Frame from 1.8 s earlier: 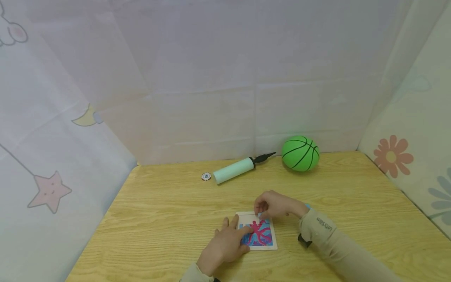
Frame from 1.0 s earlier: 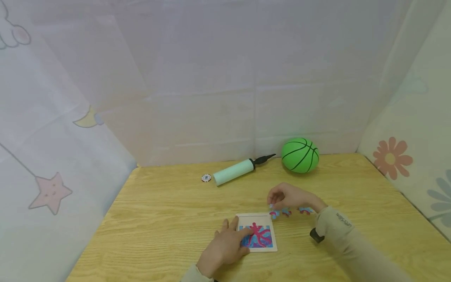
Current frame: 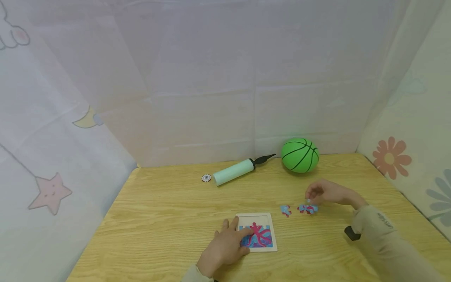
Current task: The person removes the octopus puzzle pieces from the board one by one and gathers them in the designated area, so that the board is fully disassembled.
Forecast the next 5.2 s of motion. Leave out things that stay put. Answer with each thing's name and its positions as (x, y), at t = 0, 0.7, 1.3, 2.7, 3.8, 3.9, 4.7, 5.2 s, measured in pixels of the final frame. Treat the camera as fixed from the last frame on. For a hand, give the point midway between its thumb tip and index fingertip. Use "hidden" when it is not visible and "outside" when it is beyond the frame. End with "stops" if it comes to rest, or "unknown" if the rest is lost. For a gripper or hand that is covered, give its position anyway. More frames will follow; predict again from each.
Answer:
blue and pink corner puzzle piece: (312, 209) (326, 213) (325, 212) hidden (325, 210) stops
left hand: (246, 242) (247, 242) (247, 240) (239, 231) stops
right hand: (303, 202) (315, 207) (314, 208) (279, 205) (238, 227) stops

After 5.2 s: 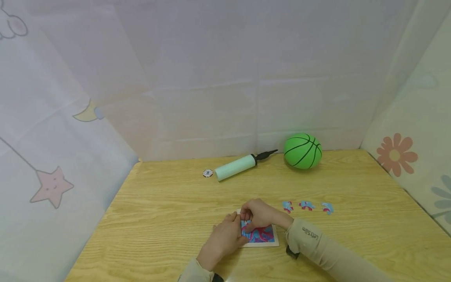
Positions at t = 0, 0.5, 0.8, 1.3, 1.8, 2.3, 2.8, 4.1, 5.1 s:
blue edge puzzle piece with pink stripe: (245, 224) (245, 223) (244, 224) (245, 222) (248, 221) (270, 213) (284, 215) (294, 224) (291, 226)
right hand: (238, 226) (238, 226) (238, 224) (237, 223) (241, 218) (262, 208) (276, 211) (283, 219) (268, 212)

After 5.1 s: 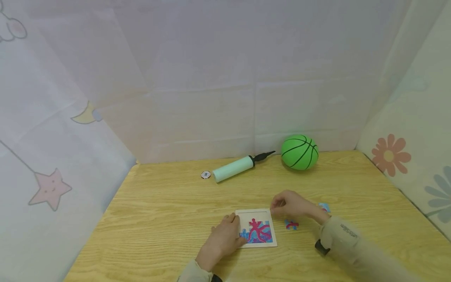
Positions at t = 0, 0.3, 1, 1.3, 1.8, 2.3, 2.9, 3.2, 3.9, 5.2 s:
pink octopus puzzle piece: (255, 226) (255, 226) (255, 226) (255, 226) (255, 225) (254, 225) (254, 224) (255, 224) (255, 222) (263, 219)
right hand: (266, 212) (254, 213) (246, 217) (246, 219) (246, 222) (246, 222) (245, 222) (246, 222) (245, 221) (255, 212)

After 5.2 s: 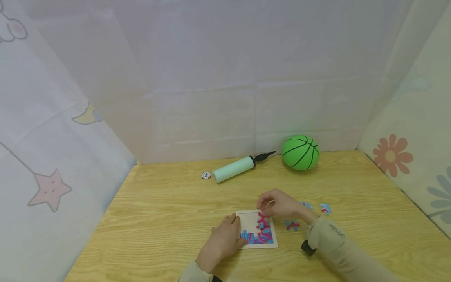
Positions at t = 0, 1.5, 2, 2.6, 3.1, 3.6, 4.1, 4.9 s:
pink octopus puzzle piece: (264, 220) (312, 225) stops
right hand: (255, 213) (300, 215) (300, 217) (299, 210) (277, 205) (259, 212) (253, 220) (255, 225)

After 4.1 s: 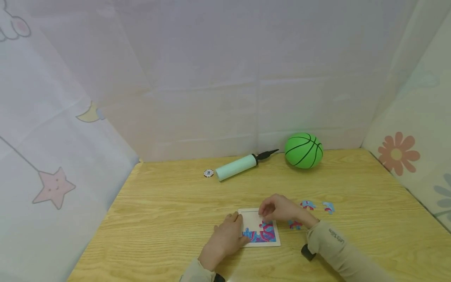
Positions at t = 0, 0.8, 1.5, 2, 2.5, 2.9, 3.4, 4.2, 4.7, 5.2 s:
blue edge puzzle piece with pink tentacles: (267, 226) (267, 227) (267, 227) (267, 226) (267, 225) (267, 225) (267, 224) (276, 222) (299, 220) (318, 222)
right hand: (256, 218) (257, 224) (257, 223) (256, 221) (257, 220) (257, 220) (258, 221) (266, 215) (290, 213) (307, 214)

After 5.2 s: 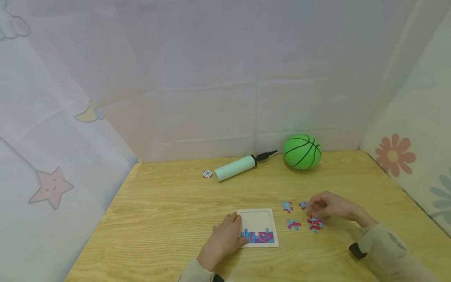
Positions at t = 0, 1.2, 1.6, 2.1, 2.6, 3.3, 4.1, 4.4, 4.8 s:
blue edge puzzle piece with pink tentacles: (316, 222) (329, 226) stops
right hand: (306, 214) (317, 220) (317, 220) (311, 215) (266, 214) (242, 227) (242, 230) stops

